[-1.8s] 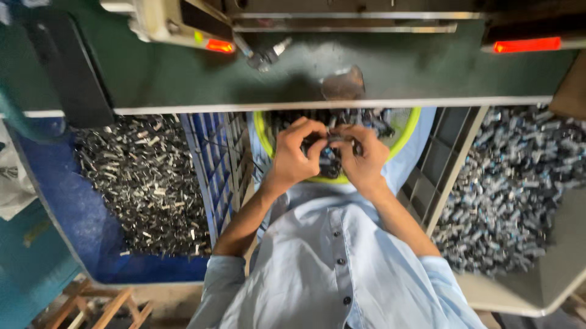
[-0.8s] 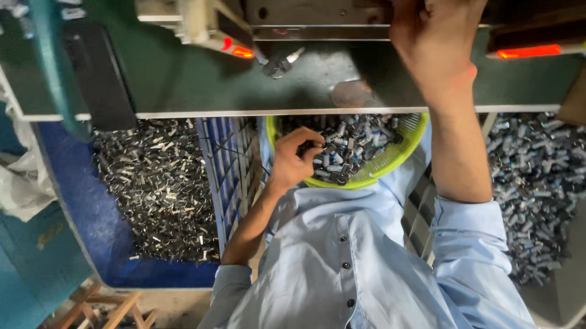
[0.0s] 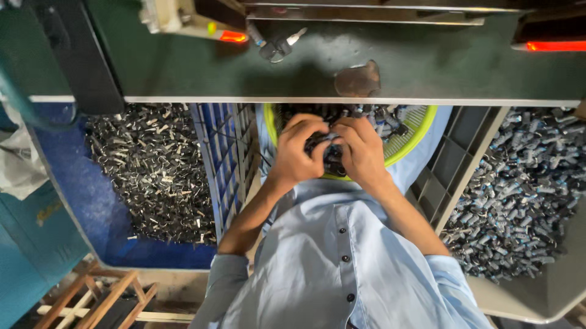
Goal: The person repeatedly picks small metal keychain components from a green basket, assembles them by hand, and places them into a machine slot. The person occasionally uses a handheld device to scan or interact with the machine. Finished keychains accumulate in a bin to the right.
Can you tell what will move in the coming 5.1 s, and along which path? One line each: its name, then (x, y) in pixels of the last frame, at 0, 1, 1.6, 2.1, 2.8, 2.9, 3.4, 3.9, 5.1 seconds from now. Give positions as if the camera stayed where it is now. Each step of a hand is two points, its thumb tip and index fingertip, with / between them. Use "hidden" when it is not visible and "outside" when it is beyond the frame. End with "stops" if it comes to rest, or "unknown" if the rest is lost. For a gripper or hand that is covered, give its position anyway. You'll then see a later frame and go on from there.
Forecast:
small grey lock cylinder with blue tip: (333, 136) (432, 99) hidden hidden hidden hidden hidden hidden hidden
small grey lock cylinder with blue tip: hidden hidden hidden hidden (333, 145) (334, 146) (415, 87) hidden hidden
black-headed keys on a ring: (317, 140) (303, 161) (302, 145) hidden hidden hidden hidden hidden hidden
left hand: (324, 140)/(324, 130) (317, 162)/(314, 146) (305, 139)/(301, 136) (332, 150)/(329, 137) (325, 153)/(321, 141) (328, 152)/(325, 142) (324, 142)/(322, 133) (325, 142)/(323, 133) (331, 151)/(330, 146)
right hand: (340, 139)/(337, 129) (424, 90)/(439, 83) (403, 21)/(424, 9) unknown

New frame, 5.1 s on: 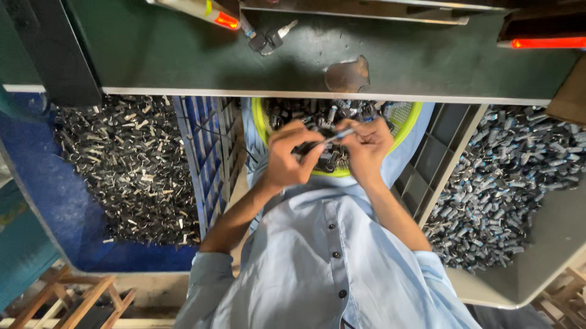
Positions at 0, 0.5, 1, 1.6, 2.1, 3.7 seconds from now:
small grey lock cylinder with blue tip: (344, 133) (425, 19) hidden hidden hidden hidden
small grey lock cylinder with blue tip: hidden hidden hidden (316, 144) (326, 135) hidden
black-headed keys on a ring: (312, 146) (294, 146) (293, 147) hidden hidden hidden
black-headed keys on a ring: hidden hidden hidden (306, 148) (305, 147) (287, 128)
left hand: (318, 145)/(317, 140) (310, 148)/(304, 144) (307, 148)/(300, 141) (303, 148)/(308, 136) (315, 147)/(312, 139) (286, 128)/(287, 121)
right hand: (341, 131)/(357, 128) (414, 52)/(447, 53) unknown

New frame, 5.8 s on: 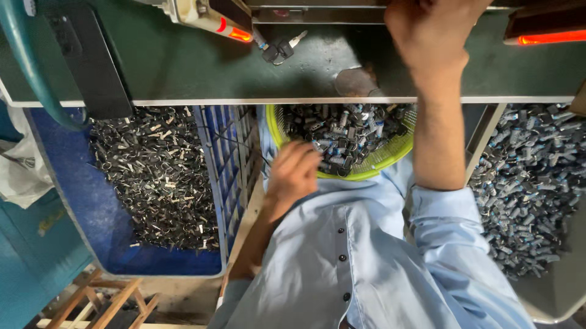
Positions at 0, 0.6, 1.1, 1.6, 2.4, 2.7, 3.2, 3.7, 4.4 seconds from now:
small grey lock cylinder with blue tip: hidden (355, 140) (356, 135) (417, 62) hidden hidden hidden hidden hidden
small grey lock cylinder with blue tip: hidden hidden hidden hidden (336, 133) (351, 129) (398, 96) hidden hidden
black-headed keys on a ring: hidden hidden (331, 138) (305, 139) hidden hidden hidden hidden hidden
left hand: (311, 160)/(315, 154) (341, 167)/(350, 165) (341, 138)/(341, 130) (312, 137)/(316, 137) (330, 141)/(325, 130) (336, 136)/(333, 129) (296, 171)/(294, 179) (340, 142)/(343, 129) (341, 154)/(346, 134)

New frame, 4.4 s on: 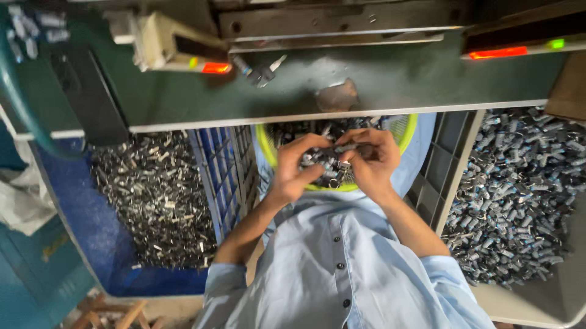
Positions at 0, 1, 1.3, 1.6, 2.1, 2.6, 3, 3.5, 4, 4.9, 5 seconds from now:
small grey lock cylinder with blue tip: hidden hidden hidden hidden (318, 157) (338, 159) (372, 113) hidden hidden hidden hidden
small grey lock cylinder with blue tip: hidden hidden hidden hidden hidden hidden hidden hidden (328, 160) outside outside
black-headed keys on a ring: (318, 155) (294, 190) (303, 169) hidden hidden hidden hidden hidden hidden hidden hidden
black-headed keys on a ring: hidden hidden hidden hidden (304, 160) (314, 163) (293, 158) (290, 167) hidden hidden hidden
left hand: (325, 168)/(329, 148) (278, 198)/(288, 200) (317, 166)/(309, 158) (193, 224)/(190, 215) (312, 164)/(307, 150) (325, 164)/(324, 161) (298, 156)/(304, 152) (300, 161)/(304, 168) (318, 160)/(313, 152) (320, 173)/(322, 153) (318, 173)/(320, 158)
right hand: (342, 150)/(359, 141) (335, 135)/(337, 115) (325, 160)/(326, 151) (339, 167)/(338, 159) (333, 157)/(319, 152) (335, 164)/(353, 153) (365, 109)/(382, 106) (384, 11)/(360, 10) (333, 156)/(336, 151) (368, 8)/outside (366, 1)/outside

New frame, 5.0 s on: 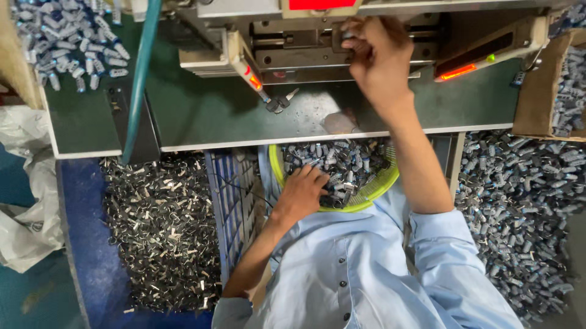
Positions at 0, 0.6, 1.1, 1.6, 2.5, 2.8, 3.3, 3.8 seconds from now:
small grey lock cylinder with blue tip: (348, 35) (351, 19) hidden hidden hidden hidden hidden hidden
small grey lock cylinder with blue tip: hidden hidden (329, 177) (331, 173) (348, 29) (346, 26) hidden hidden
small grey lock cylinder with blue tip: hidden hidden hidden hidden hidden (323, 170) (325, 165) (361, 40)
black-headed keys on a ring: hidden hidden (319, 182) (314, 182) (300, 183) hidden hidden hidden
left hand: (326, 192)/(328, 177) (314, 188)/(323, 182) (329, 184)/(327, 170) (326, 183)/(322, 178) (302, 171)/(308, 178) (316, 175)/(314, 170) (313, 181)/(319, 175) (275, 191)/(276, 184)
right hand: (365, 40)/(354, 31) (344, 191)/(341, 184) (340, 182)/(340, 183) (332, 177)/(341, 169) (371, 65)/(357, 57) (324, 171)/(320, 162) (321, 166)/(329, 157) (373, 62)/(374, 49)

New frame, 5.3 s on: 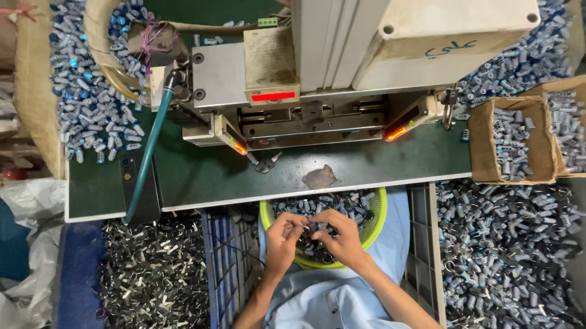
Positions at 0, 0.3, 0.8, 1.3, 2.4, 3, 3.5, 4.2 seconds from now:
small grey lock cylinder with blue tip: (312, 225) (308, 225) (313, 219) (324, 216) (312, 111) (312, 111) hidden hidden
small grey lock cylinder with blue tip: hidden hidden hidden hidden hidden hidden (330, 221) (359, 162)
black-headed keys on a ring: hidden hidden hidden hidden hidden hidden (313, 224) (283, 231)
left hand: (304, 228)/(303, 222) (298, 230)/(299, 221) (304, 222)/(299, 217) (305, 233)/(306, 227) (336, 219)/(332, 211) (326, 218)/(323, 204) (322, 224)/(317, 218) (291, 227)/(292, 222)
right hand: (313, 234)/(314, 219) (315, 232)/(312, 221) (319, 218)/(317, 213) (325, 216)/(333, 209) (333, 141)/(329, 137) (343, 214)/(342, 209) (331, 224)/(332, 214) (349, 168)/(358, 157)

